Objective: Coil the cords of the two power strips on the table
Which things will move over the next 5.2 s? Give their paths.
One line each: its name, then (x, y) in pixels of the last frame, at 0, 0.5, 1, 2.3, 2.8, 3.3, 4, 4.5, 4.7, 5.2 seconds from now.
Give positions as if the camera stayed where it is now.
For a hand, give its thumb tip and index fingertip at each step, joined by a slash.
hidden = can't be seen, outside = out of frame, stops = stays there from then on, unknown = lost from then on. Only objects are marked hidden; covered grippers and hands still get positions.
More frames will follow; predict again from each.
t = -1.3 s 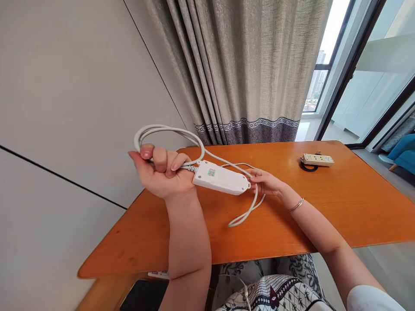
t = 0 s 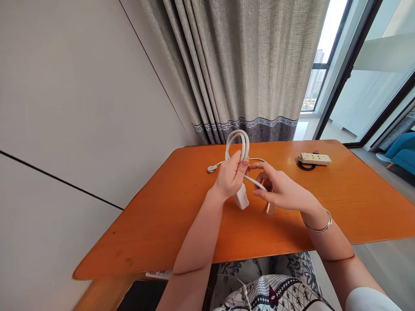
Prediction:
white power strip with white cord: (241, 197) (233, 195) (240, 219) (240, 200) (245, 196) (242, 186) (233, 180) (245, 193) (247, 198) (241, 206)
left hand: (249, 160)/(247, 168) (236, 149)/(235, 160) (239, 149)/(238, 172) (177, 138)/(196, 159) (173, 143)/(196, 162) (164, 145)/(196, 162) (205, 151)/(216, 157) (245, 154)/(247, 164) (250, 158)/(251, 165) (257, 168)/(265, 178)
right hand: (255, 191)/(247, 171) (265, 166)/(261, 168) (274, 152)/(262, 152) (255, 169)/(250, 168) (251, 172)/(247, 176) (251, 176)/(247, 174) (260, 176)/(253, 170) (258, 207)/(242, 194) (258, 217)/(241, 198) (277, 168)/(271, 160)

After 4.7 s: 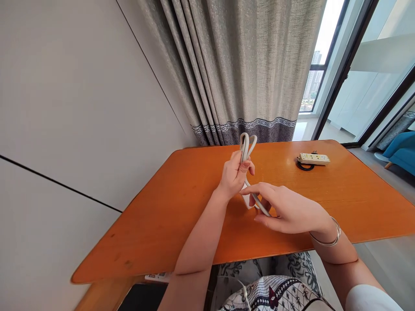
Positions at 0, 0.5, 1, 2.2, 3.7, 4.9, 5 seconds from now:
white power strip with white cord: (247, 198) (242, 206) (247, 222) (248, 202) (244, 185) (238, 196) (240, 197)
left hand: (249, 158)/(251, 166) (257, 168)/(265, 178) (242, 169)/(244, 180) (191, 145)/(205, 158) (219, 156)/(224, 164) (260, 161)/(244, 166) (259, 160)/(244, 165)
right hand: (258, 216)/(241, 198) (276, 168)/(270, 160) (281, 161)/(260, 156) (253, 162)/(246, 169) (255, 174)/(245, 166) (263, 177)/(258, 168) (267, 174)/(263, 170)

